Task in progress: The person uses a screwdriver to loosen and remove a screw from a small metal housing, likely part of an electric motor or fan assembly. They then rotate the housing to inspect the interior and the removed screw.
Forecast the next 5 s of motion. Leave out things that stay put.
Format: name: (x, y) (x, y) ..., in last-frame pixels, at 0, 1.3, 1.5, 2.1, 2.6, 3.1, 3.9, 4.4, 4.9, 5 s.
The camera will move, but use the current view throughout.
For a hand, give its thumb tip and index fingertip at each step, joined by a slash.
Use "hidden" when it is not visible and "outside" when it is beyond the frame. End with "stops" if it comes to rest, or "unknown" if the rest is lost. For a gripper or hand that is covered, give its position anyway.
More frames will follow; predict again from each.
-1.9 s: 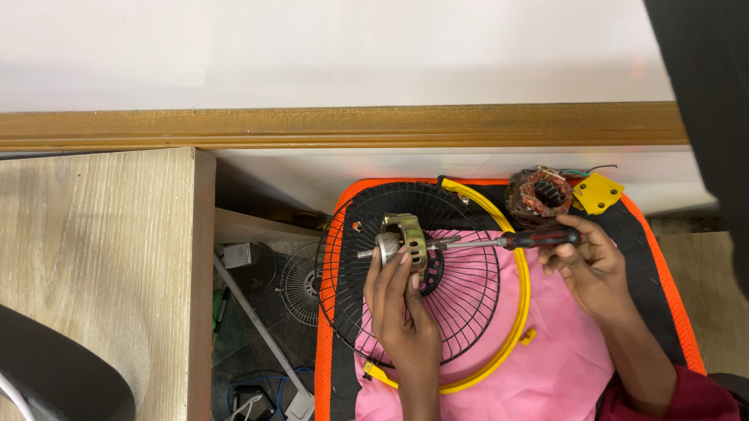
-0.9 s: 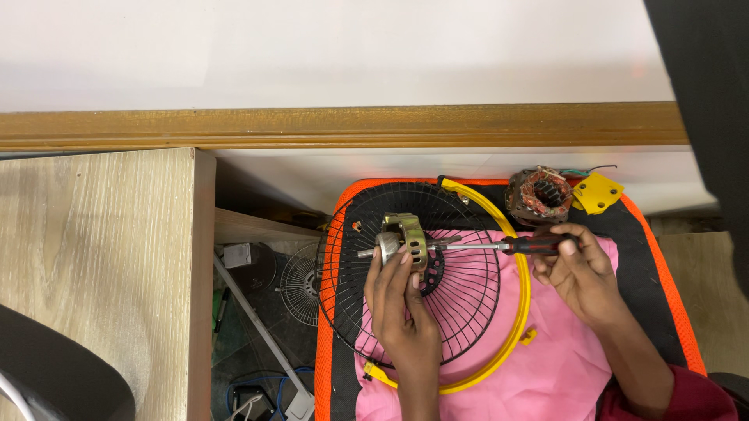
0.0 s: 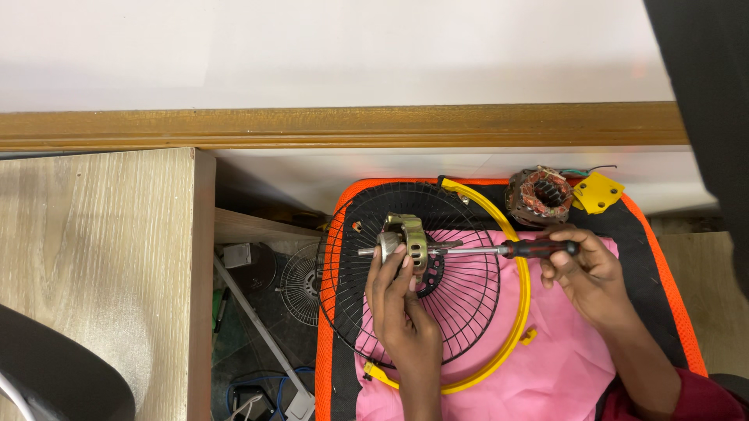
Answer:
right hand: (562, 256)/(557, 238) (561, 244)/(554, 225) (561, 264)/(558, 238) (552, 252)/(542, 226) (572, 240)/(548, 232) (572, 248)/(547, 236) (568, 244)/(543, 239) (558, 262)/(548, 241) (550, 260)/(542, 239) (564, 243)/(540, 238)

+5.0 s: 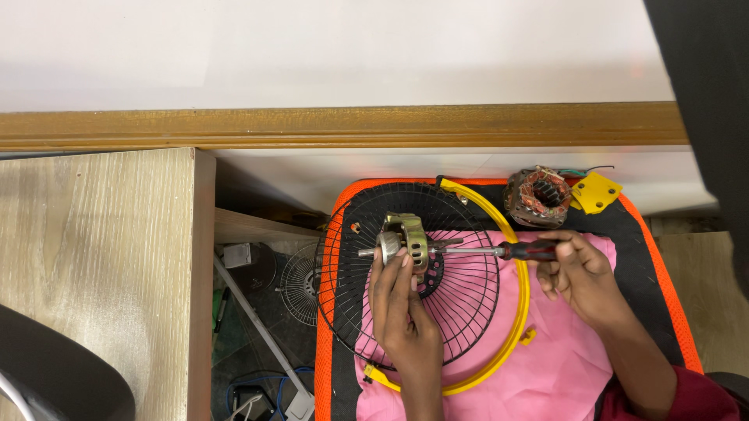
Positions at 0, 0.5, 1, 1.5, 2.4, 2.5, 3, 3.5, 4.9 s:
left hand: (408, 284)/(408, 256) (407, 284)/(406, 254) (406, 280)/(405, 255) (406, 279)/(396, 254) (408, 280)/(403, 253) (408, 280)/(405, 254) (406, 284)/(403, 252) (418, 279)/(414, 254) (426, 276)/(419, 262)
right hand: (564, 243)/(540, 238) (565, 243)/(538, 242) (554, 262)/(544, 244) (553, 266)/(546, 244) (558, 239)/(538, 238) (569, 237)/(541, 242) (553, 253)/(543, 234) (566, 249)/(546, 238) (562, 251)/(550, 239)

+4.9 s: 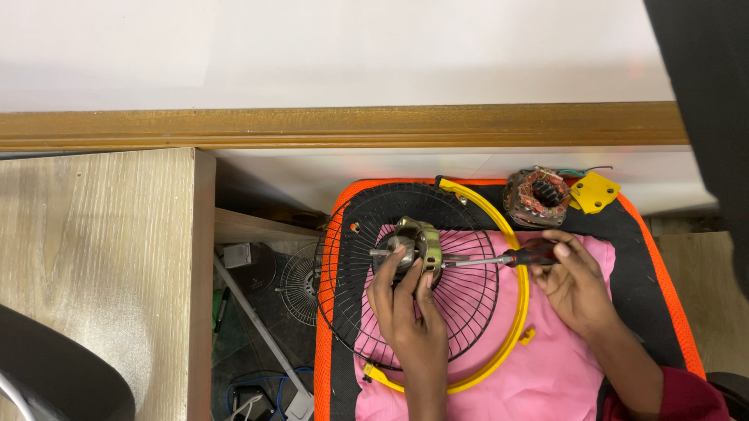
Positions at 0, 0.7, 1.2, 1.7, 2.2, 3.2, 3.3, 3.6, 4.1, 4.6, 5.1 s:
right hand: (562, 250)/(549, 238) (569, 259)/(556, 246) (590, 240)/(552, 253) (569, 252)/(553, 239) (569, 240)/(542, 240) (574, 241)/(544, 242) (569, 251)/(549, 235) (572, 238)/(546, 238) (563, 251)/(548, 238) (572, 236)/(545, 244) (568, 254)/(550, 242)

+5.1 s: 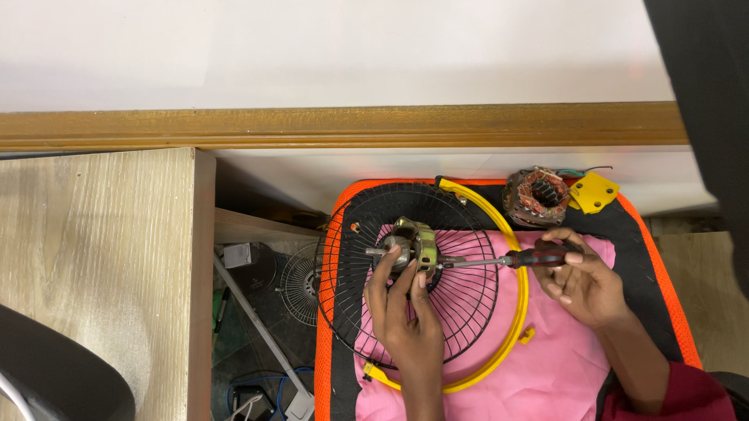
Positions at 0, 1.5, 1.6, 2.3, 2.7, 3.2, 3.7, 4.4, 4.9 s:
right hand: (568, 253)/(550, 241) (575, 241)/(550, 241) (569, 249)/(551, 240) (586, 236)/(544, 244) (580, 234)/(541, 251) (564, 246)/(551, 239) (581, 233)/(548, 244) stops

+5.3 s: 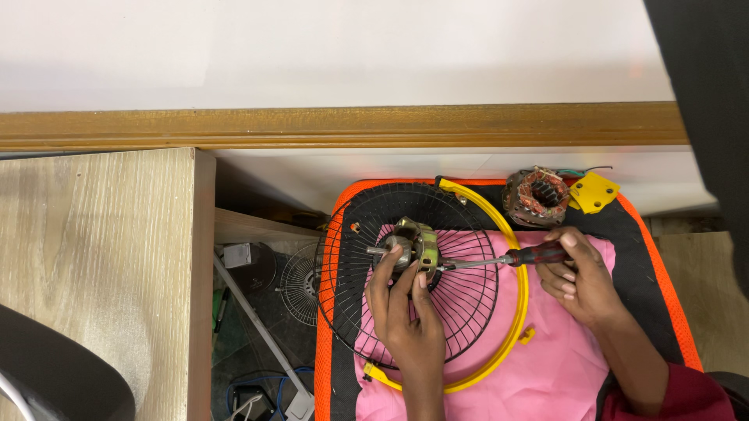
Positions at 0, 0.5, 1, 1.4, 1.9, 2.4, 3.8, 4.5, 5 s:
red and black screwdriver: (515, 257) (516, 257) (517, 258) (517, 260) (515, 256) (518, 257) (502, 243) stops
right hand: (571, 238)/(552, 242) (574, 247)/(554, 237) (573, 237)/(547, 243) (571, 242)/(551, 243) (571, 247)/(553, 238) (576, 239)/(558, 241) (524, 264)/(522, 252) (449, 278)/(447, 267) (446, 279)/(445, 268)

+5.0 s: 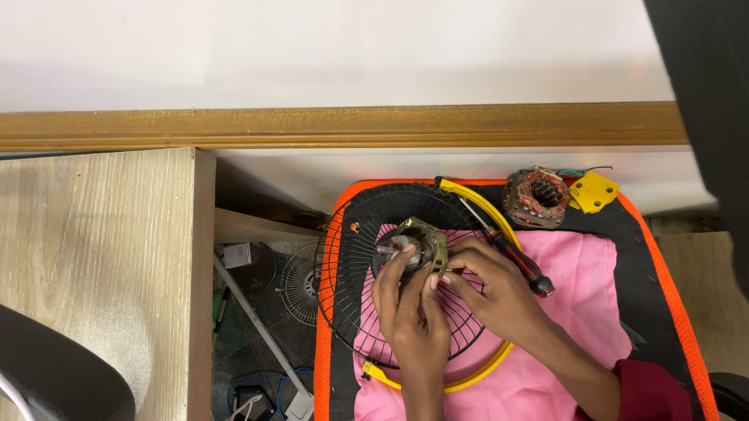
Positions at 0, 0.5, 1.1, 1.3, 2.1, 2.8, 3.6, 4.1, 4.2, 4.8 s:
right hand: (445, 279)/(444, 268) (451, 286)/(450, 275) (458, 280)/(450, 271) (466, 275)/(456, 267) (454, 281)/(454, 269) stops

